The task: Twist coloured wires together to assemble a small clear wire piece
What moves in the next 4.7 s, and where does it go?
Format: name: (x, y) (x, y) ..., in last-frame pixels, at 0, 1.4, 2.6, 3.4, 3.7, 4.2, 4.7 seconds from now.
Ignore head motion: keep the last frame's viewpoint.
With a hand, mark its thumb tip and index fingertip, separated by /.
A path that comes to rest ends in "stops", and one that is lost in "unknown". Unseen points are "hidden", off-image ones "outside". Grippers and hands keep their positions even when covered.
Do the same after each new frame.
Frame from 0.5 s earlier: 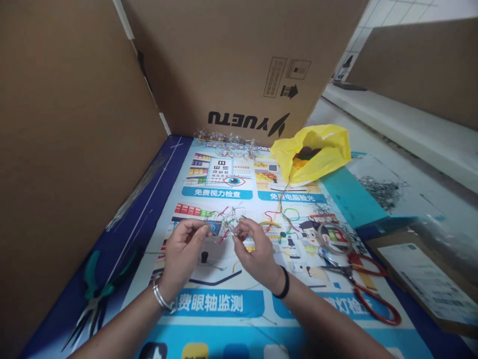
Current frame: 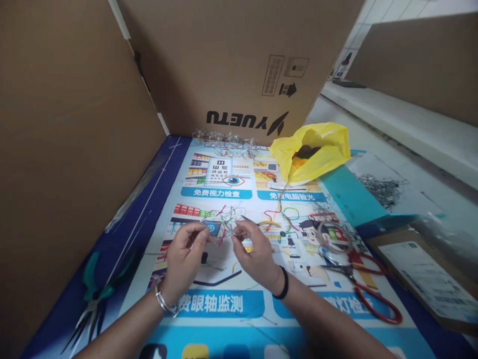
left hand: (206, 232)/(206, 228) (222, 241)/(224, 239) (215, 239)/(217, 236) (219, 241)/(219, 239) stops
right hand: (237, 238)/(236, 225) (230, 242)/(226, 242) (244, 255)/(244, 259) (243, 260)/(241, 262) (247, 254)/(243, 256) (245, 244)/(232, 245) (240, 256)/(224, 255)

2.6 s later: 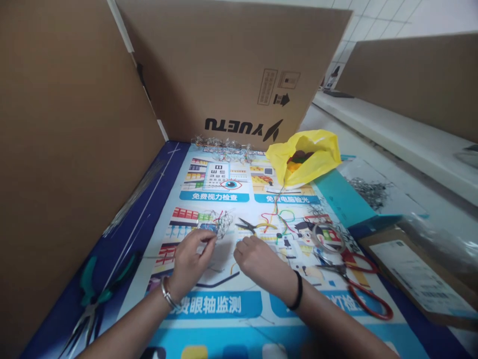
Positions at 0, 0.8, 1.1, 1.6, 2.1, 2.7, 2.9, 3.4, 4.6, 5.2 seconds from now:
clear wire piece with coloured wires: (222, 223) (222, 223) (222, 223) (222, 223) (222, 223) (222, 232) (222, 232) (225, 233) stops
left hand: (213, 240)/(215, 237) (217, 243)/(217, 241) (217, 244)/(217, 242) (217, 244)/(217, 242) (217, 242)/(217, 240) (218, 248)/(220, 243) (218, 249)/(222, 244) (217, 251)/(221, 243) (217, 252)/(222, 242) (217, 241)/(219, 241)
right hand: (241, 256)/(241, 260) (241, 261)/(238, 263) (244, 255)/(240, 257) (242, 245)/(230, 246) (237, 257)/(223, 255) (229, 249)/(224, 252) (227, 248)/(224, 251) (237, 249)/(232, 250) (235, 249)/(228, 248) (235, 250)/(227, 249)

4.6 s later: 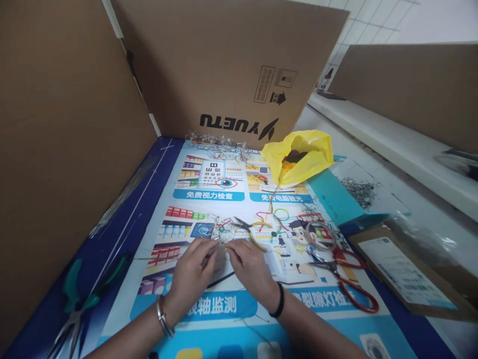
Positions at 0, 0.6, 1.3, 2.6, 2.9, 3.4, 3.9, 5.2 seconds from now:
left hand: (213, 252)/(218, 242) (213, 241)/(215, 242) (219, 254)/(224, 252) (219, 253)/(226, 253) (218, 252)/(224, 248) (219, 249)/(221, 249) (219, 250)/(215, 252) (217, 248)/(225, 246)

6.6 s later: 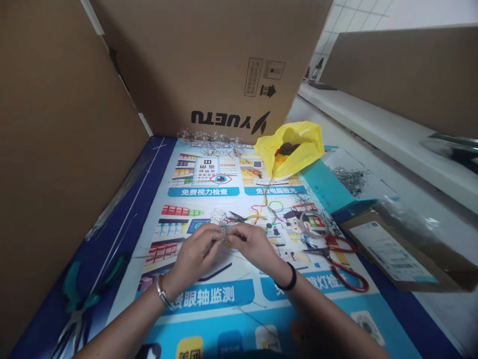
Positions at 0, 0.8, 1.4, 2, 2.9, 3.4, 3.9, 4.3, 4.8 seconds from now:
clear wire piece with coloured wires: (223, 227) (227, 231) (229, 234) (228, 231) (233, 228) (232, 229) (231, 229) (232, 235) (231, 235)
left hand: (217, 241)/(223, 241) (220, 244)/(227, 247) (219, 243)/(226, 245) (213, 247)/(221, 247) (218, 241)/(219, 251) (223, 238)/(224, 246) (222, 237)/(228, 241) (228, 236)/(229, 241) (224, 232)/(222, 237)
right hand: (232, 237)/(227, 242) (230, 236)/(226, 241) (238, 243)/(230, 240) (234, 239)/(230, 238) (235, 237)/(234, 244) (232, 237)/(230, 242) (235, 235)/(231, 237) (237, 233)/(233, 235) (231, 239)/(229, 226)

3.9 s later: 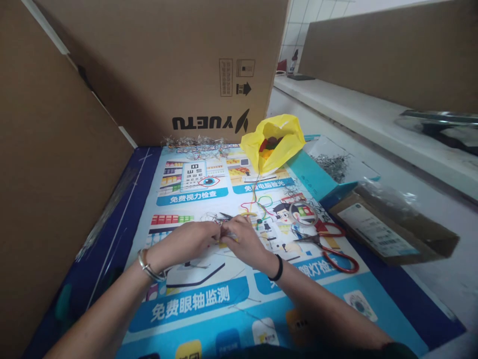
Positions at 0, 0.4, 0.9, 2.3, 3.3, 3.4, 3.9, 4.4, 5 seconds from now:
clear wire piece with coloured wires: (220, 230) (219, 236) (217, 237) (220, 236) (219, 235) (219, 235) (218, 236) (210, 234) (201, 233)
left hand: (210, 239)/(217, 243) (216, 237)/(217, 242) (210, 234)/(209, 240) (214, 241)/(213, 246) (216, 239)/(214, 244) (215, 238)/(214, 243) (214, 235)/(214, 240) (205, 222)/(205, 227) (200, 218)/(197, 221)
right hand: (224, 235)/(220, 238) (225, 233)/(221, 236) (218, 240)/(215, 228) (230, 241)/(220, 237) (225, 240)/(221, 241) (225, 238)/(220, 240) (225, 236)/(215, 238) (213, 224)/(210, 227) (207, 220)/(204, 225)

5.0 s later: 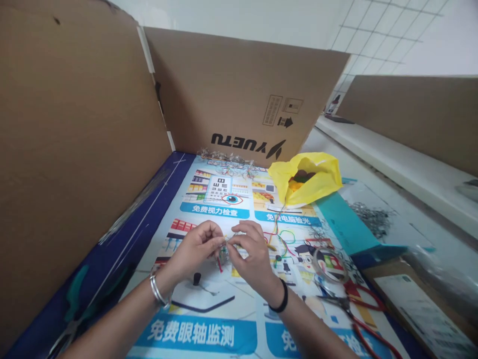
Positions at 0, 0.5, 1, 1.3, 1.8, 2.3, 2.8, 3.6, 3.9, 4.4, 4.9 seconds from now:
clear wire piece with coloured wires: (223, 255) (222, 258) (222, 263) (223, 264) (222, 266) stops
left hand: (224, 238)/(220, 240) (224, 245)/(220, 247) (218, 251)/(220, 255) (222, 248)/(219, 249) (224, 250)/(220, 252) (223, 252)/(221, 253) (224, 253)/(222, 254) (225, 253)/(221, 255) (225, 254)/(223, 251) (228, 250)/(223, 249) (228, 250)/(223, 249)
right hand: (232, 242)/(228, 247) (231, 244)/(227, 247) (230, 251)/(222, 252) (231, 245)/(226, 241) (231, 249)/(227, 253) (228, 248)/(229, 255) (225, 251)/(227, 254) stops

